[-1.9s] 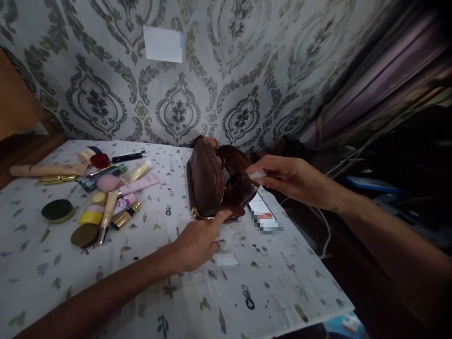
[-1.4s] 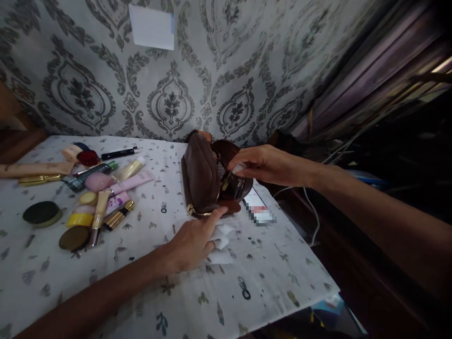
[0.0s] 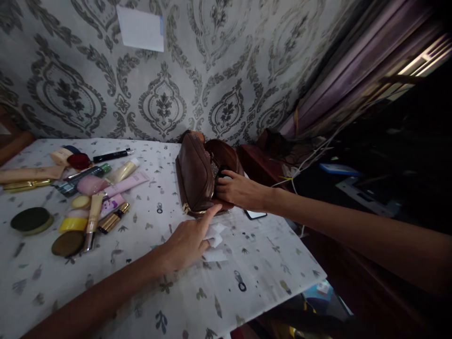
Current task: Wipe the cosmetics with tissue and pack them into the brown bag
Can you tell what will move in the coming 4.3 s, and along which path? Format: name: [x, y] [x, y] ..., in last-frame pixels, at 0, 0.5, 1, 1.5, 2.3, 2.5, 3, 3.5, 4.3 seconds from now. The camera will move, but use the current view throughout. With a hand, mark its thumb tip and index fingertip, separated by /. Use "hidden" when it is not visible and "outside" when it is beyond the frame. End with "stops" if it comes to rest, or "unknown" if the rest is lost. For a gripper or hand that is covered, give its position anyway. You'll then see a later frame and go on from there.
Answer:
white tissue: [215, 241] [214, 241] [213, 241] [213, 241] [212, 241] [212, 241] [210, 239] [209, 238] [201, 229]
left hand: [202, 240]/[219, 206] [203, 240]/[220, 207] [199, 239]/[219, 206] [199, 238]/[218, 206] [200, 239]/[218, 206] [201, 240]/[219, 206] [198, 238]/[219, 206] [197, 237]/[217, 203] [192, 228]/[209, 198]
right hand: [223, 199]/[223, 201] [219, 199]/[222, 201] [232, 205]/[222, 200] [222, 196]/[222, 198] [222, 197]/[223, 200] [221, 197]/[220, 198] [227, 199]/[225, 198] [242, 206]/[225, 195] [219, 230]/[204, 217]

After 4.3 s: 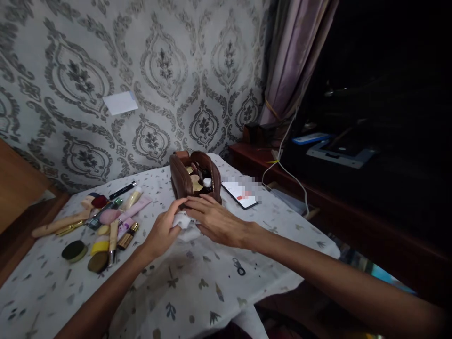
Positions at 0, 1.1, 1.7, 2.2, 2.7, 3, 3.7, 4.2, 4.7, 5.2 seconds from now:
white tissue: [185, 224] hidden [129, 256] [116, 241] [105, 230] [100, 225] [129, 267] [126, 250] [127, 255] [125, 280]
round pink jar: [109, 216] [109, 216] [109, 216] [108, 216] [108, 216] [107, 216] [145, 262] [141, 258] [142, 251] [144, 261]

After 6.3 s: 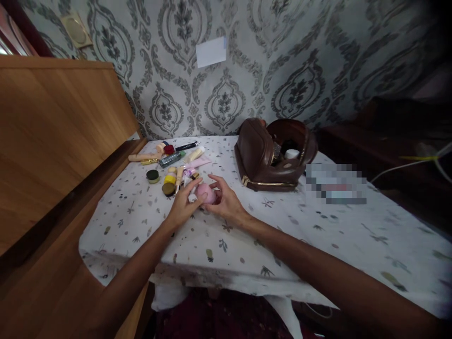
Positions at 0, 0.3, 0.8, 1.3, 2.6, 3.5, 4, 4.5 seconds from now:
white tissue: [194, 196] [192, 195] [194, 194] [194, 200] hidden [202, 202] [205, 201] [191, 198]
left hand: [205, 193]/[203, 179] [204, 194]/[202, 181] [208, 197]/[201, 185] [208, 203]/[207, 180] [208, 200]/[204, 188] [200, 188]/[204, 181] [203, 191]/[204, 189] [196, 189]/[195, 184]
right hand: [202, 206]/[206, 176] [203, 206]/[206, 174] [205, 204]/[206, 174] [204, 205]/[207, 173] [205, 209]/[204, 176] [203, 208]/[202, 187] [203, 207]/[202, 182] [207, 203]/[203, 187]

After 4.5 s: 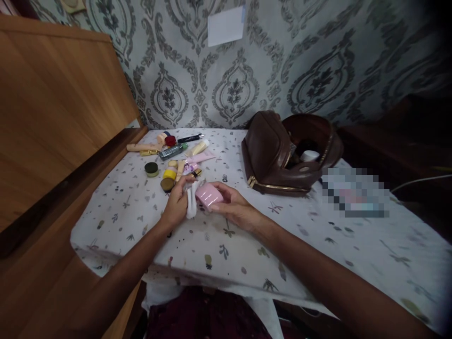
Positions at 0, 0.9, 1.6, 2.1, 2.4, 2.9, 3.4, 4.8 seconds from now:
white tissue: [191, 199] [195, 200] [195, 195] [211, 188] [200, 188] [196, 196] [197, 191] hidden
round pink jar: [209, 196] [207, 200] [212, 193] [220, 187] [218, 187] [214, 189] [215, 185] [317, 189]
left hand: [197, 189]/[197, 183] [191, 188]/[198, 186] [193, 185]/[199, 186] [206, 192]/[210, 184] [202, 184]/[203, 187] [205, 194]/[206, 176] [212, 197]/[211, 178] [272, 172]/[294, 153]
right hand: [210, 208]/[205, 188] [202, 213]/[204, 194] [221, 180]/[203, 192] [221, 180]/[212, 184] [216, 190]/[216, 183] [209, 198]/[212, 181] [221, 187]/[213, 172] [349, 173]/[308, 184]

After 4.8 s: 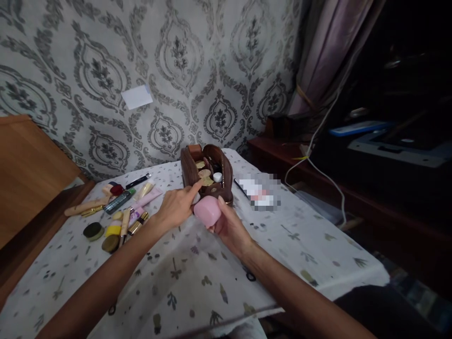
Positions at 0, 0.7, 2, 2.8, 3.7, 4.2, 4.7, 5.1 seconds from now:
white tissue: hidden [164, 221] hidden hidden [101, 245] [135, 235] [124, 243] [123, 242]
round pink jar: [208, 211] [186, 233] [183, 228] [183, 227] [175, 232] stops
peach jar with navy lid: [109, 188] [109, 188] [109, 188] hidden [144, 230] [144, 252] [138, 244] [146, 234]
left hand: [190, 201]/[201, 181] [164, 225]/[169, 205] [109, 186]/[106, 183] unknown
right hand: [217, 195]/[207, 206] [184, 227]/[184, 220] [179, 232]/[178, 220] [182, 234]/[178, 216] [129, 244]/[139, 226] [131, 264]/[135, 250] [123, 262]/[131, 235] [129, 249]/[140, 232]

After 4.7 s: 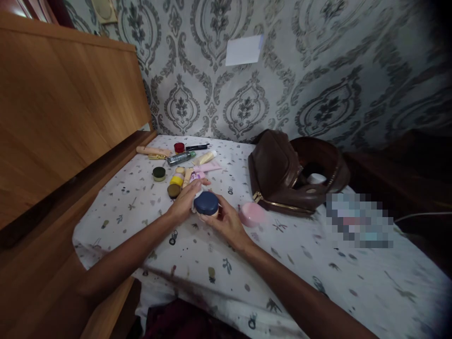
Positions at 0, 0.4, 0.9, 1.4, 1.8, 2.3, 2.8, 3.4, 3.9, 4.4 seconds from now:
white tissue: [197, 198] [202, 197] [204, 202] [206, 201] [211, 204] [190, 206] [201, 203] [201, 211] [198, 209] [197, 201]
peach jar with navy lid: [207, 204] [215, 200] [216, 201] [219, 202] [216, 214] [201, 217] [212, 207] [217, 211] [212, 218] [211, 209]
left hand: [201, 181]/[209, 184] [209, 192]/[213, 184] [219, 209]/[215, 186] [209, 201]/[217, 182] [212, 206]/[223, 193] [203, 193]/[201, 198] [205, 189]/[211, 190] [222, 226]/[223, 191] [213, 208]/[217, 201] [210, 196]/[213, 194]
right hand: [200, 214]/[204, 194] [206, 206]/[211, 195] [210, 212]/[214, 189] [208, 211]/[217, 196] [211, 216]/[207, 198] [201, 228]/[200, 203] [204, 216]/[210, 196] [225, 195]/[216, 212] [218, 203]/[210, 214] [208, 212]/[209, 199]

